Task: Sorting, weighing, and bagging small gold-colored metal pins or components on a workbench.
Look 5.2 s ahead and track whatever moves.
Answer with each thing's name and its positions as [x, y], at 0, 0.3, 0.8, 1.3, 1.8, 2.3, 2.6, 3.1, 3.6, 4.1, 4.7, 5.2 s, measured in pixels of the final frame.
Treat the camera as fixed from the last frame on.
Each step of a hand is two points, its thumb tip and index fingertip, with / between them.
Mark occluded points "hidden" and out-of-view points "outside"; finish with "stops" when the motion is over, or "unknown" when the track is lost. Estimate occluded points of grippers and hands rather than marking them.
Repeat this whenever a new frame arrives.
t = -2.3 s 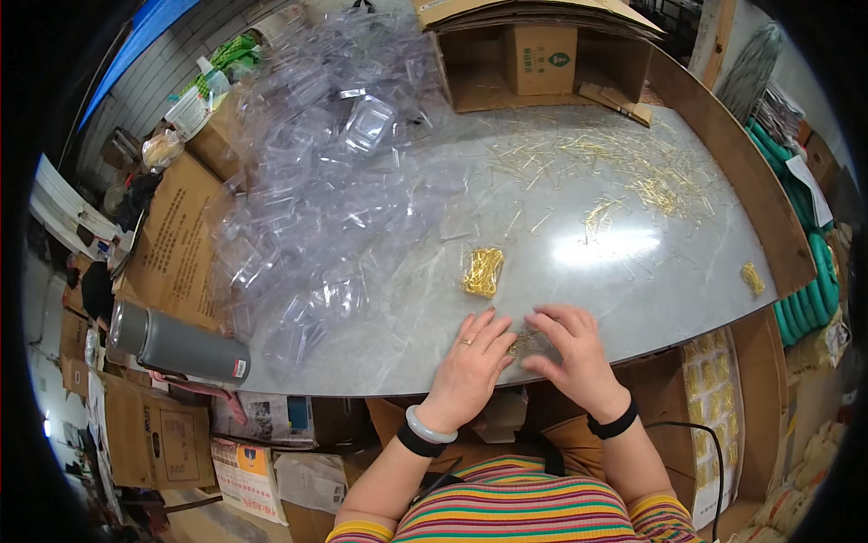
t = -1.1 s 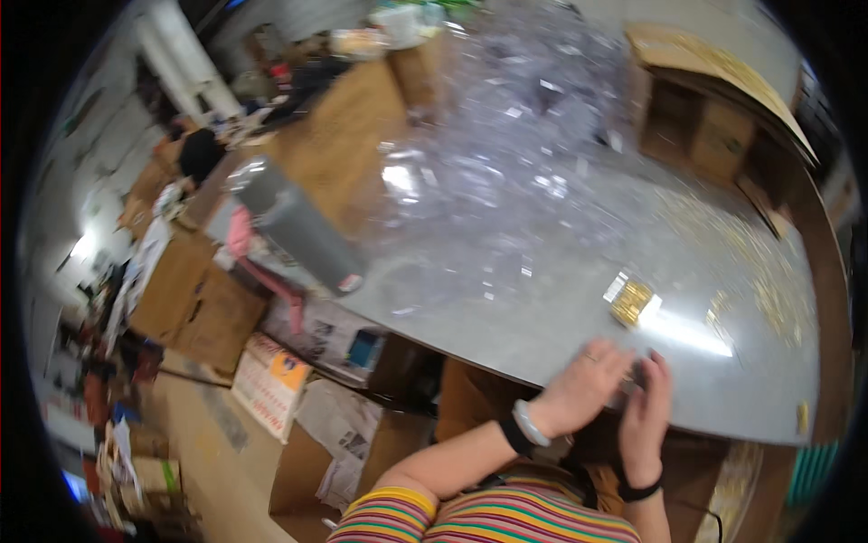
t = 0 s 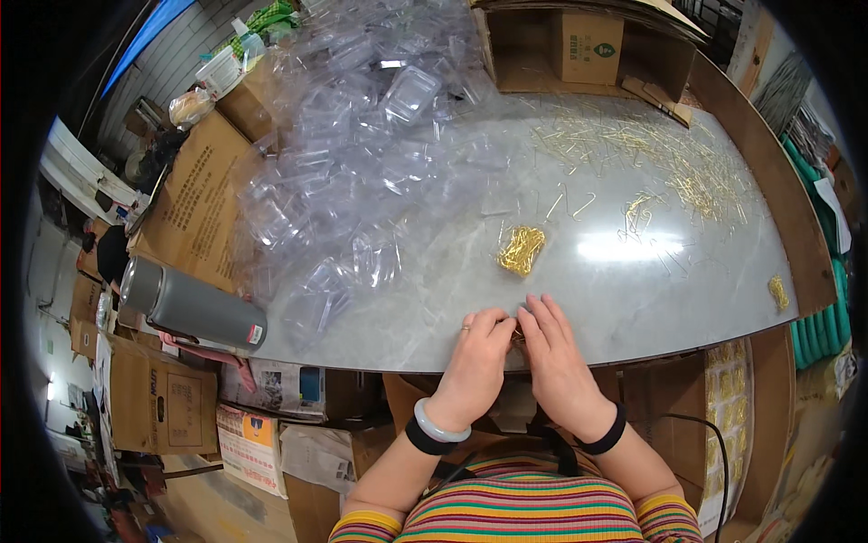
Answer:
clear plastic box of gold pins: [521, 250] [521, 250] [521, 250] [521, 250] [521, 250] [521, 250] [521, 250] [521, 250] [498, 284] [540, 406] [525, 369] [548, 341]
small bunch of gold pins: [517, 334] [510, 331] [545, 333] [525, 336] [506, 338] [511, 330] [528, 334] [550, 327] [553, 326] [543, 343] hidden hidden
left hand: [504, 345]/[514, 319] [490, 351]/[491, 318] [531, 355]/[524, 310] [513, 349]/[521, 323] [494, 365]/[489, 335] [525, 386]/[497, 336] [514, 369]/[489, 328] [488, 270]/[490, 281] [464, 290]/[469, 295] [508, 402]/[511, 408] [507, 361]/[507, 365] [545, 371]/[529, 318]
right hand: [538, 355]/[524, 314] [535, 344]/[524, 319] [560, 345]/[551, 308] [540, 346]/[527, 319] [534, 350]/[528, 330] [536, 350]/[528, 332] [550, 340]/[547, 330] [571, 337]/[571, 326] [574, 337]/[573, 325] [566, 352]/[563, 341] [546, 362]/[542, 349] [548, 344]/[558, 308]

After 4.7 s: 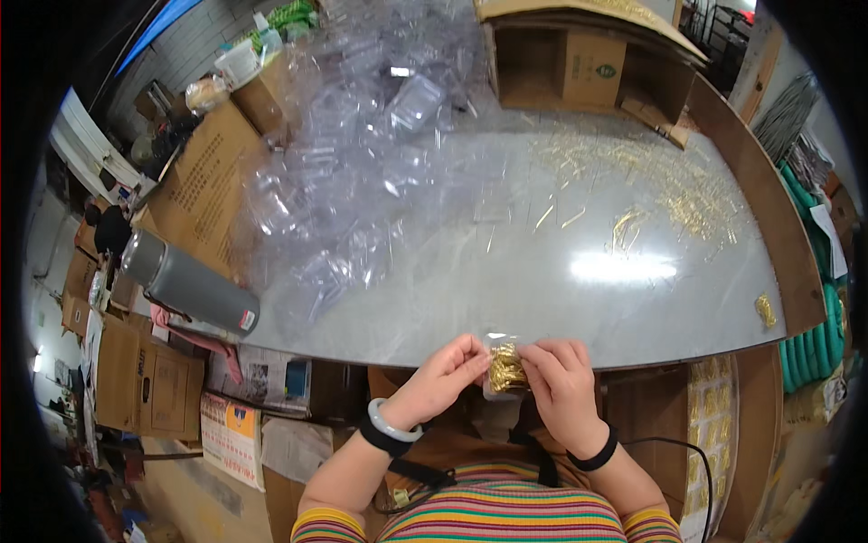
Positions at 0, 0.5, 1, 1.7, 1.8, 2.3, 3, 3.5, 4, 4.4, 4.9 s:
clear plastic box of gold pins: [506, 368] [528, 342] [522, 337] [521, 333] [526, 333] [530, 331] [523, 337] [518, 337] [517, 330] [527, 330] [698, 321]
left hand: [490, 361]/[489, 365] [527, 374]/[514, 321] [524, 381]/[522, 333] [519, 373]/[517, 323] [519, 374]/[517, 323] [513, 363]/[513, 323] [524, 374]/[513, 321] [530, 396]/[509, 312] [514, 381]/[502, 313] [523, 383]/[512, 316] [466, 350]/[444, 287]
right hand: [528, 364]/[524, 351] [530, 347]/[542, 312] [526, 353]/[541, 302] [532, 356]/[539, 319] [531, 354]/[540, 316] [533, 358]/[539, 323] [519, 371]/[533, 322] [513, 378]/[522, 322] [533, 366]/[536, 320] [526, 365]/[536, 320] [683, 348]/[705, 324]

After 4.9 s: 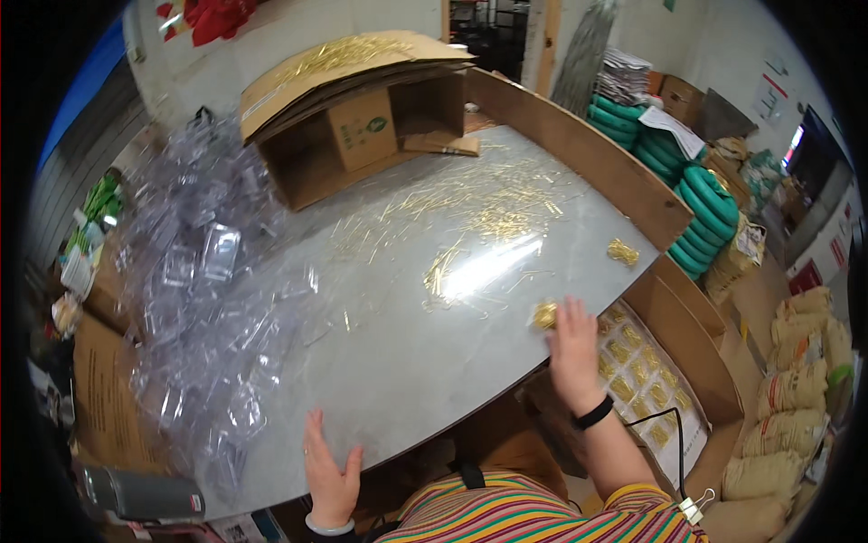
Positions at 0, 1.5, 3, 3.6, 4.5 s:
clear plastic box of gold pins: [547, 316] [608, 251] stops
larger bunch of gold pins: hidden [379, 233] [386, 346] [396, 403] [404, 420]
left hand: [359, 450]/[311, 414] [372, 435]/[331, 409] [393, 433]/[366, 396] [401, 429]/[377, 395] [410, 435]/[388, 397]
right hand: [552, 337]/[562, 306] [358, 275]/[354, 246] [434, 412]/[415, 371] [426, 411]/[414, 395] [412, 452]/[394, 396]

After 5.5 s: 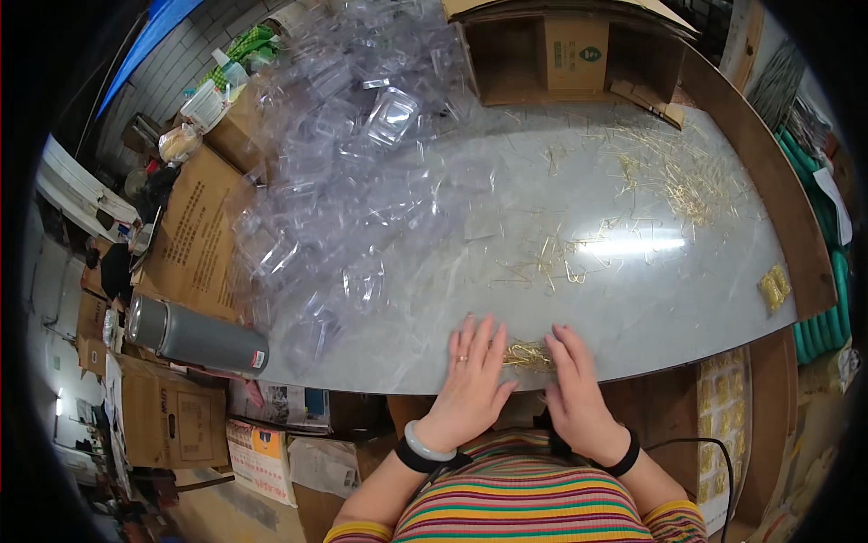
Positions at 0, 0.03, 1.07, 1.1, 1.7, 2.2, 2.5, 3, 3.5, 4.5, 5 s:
right hand: [549, 387]/[543, 338] [547, 390]/[542, 337] [540, 312]/[535, 288] [542, 320]/[535, 297] [537, 293]/[541, 272] [544, 310]/[541, 295] [549, 323]/[538, 301] [545, 321]/[520, 311] [538, 305]/[514, 288] [531, 377]/[534, 314] [557, 363]/[556, 337]

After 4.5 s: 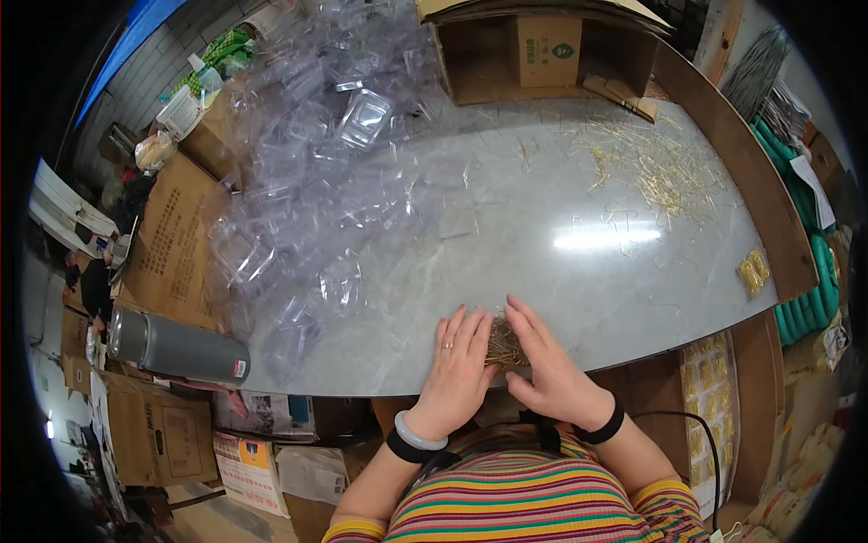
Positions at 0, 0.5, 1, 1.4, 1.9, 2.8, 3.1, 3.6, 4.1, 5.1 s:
larger bunch of gold pins: [505, 343] [499, 345] [502, 348] [506, 348] [484, 357] [513, 329] [512, 329] [515, 331] [516, 336] [493, 346]
clear plastic clamshell box: hidden hidden hidden hidden hidden hidden [416, 197] [450, 304] [455, 342] [491, 407]
left hand: [492, 367]/[487, 316] [491, 365]/[476, 313] [496, 368]/[496, 323] [492, 367]/[494, 322] [480, 378]/[479, 311] [457, 322]/[445, 284] [421, 194]/[413, 189] [450, 343]/[451, 336] [440, 330]/[421, 323] [475, 412]/[471, 384]
right hand: [513, 372]/[512, 309] [538, 356]/[536, 330] [511, 359]/[505, 324] [506, 369]/[514, 324] [505, 364]/[494, 329] [547, 345]/[530, 314] [545, 344]/[530, 314] [536, 350]/[531, 316] [543, 347]/[530, 322] [525, 356]/[504, 328]

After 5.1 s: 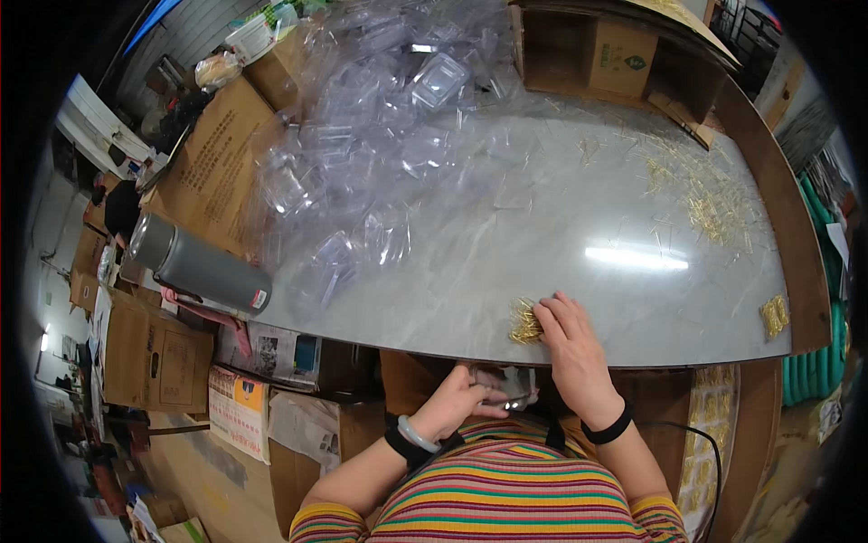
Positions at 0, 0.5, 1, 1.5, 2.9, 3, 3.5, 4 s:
larger bunch of gold pins: [525, 323] [486, 406] [525, 332] [539, 338] stops
clear plastic clamshell box: [506, 387] [487, 404] [525, 331] [539, 338] [546, 334] stops
left hand: [490, 388]/[490, 361] [487, 418]/[497, 373] [526, 363]/[506, 291] [531, 365]/[527, 308] [530, 360]/[531, 312] stops
right hand: [554, 340]/[540, 308] [514, 413]/[496, 389] [542, 347]/[536, 320] [544, 363]/[556, 317] [575, 343]/[581, 314] [569, 340]/[573, 316] [577, 352]/[565, 342] [574, 339]/[577, 328]

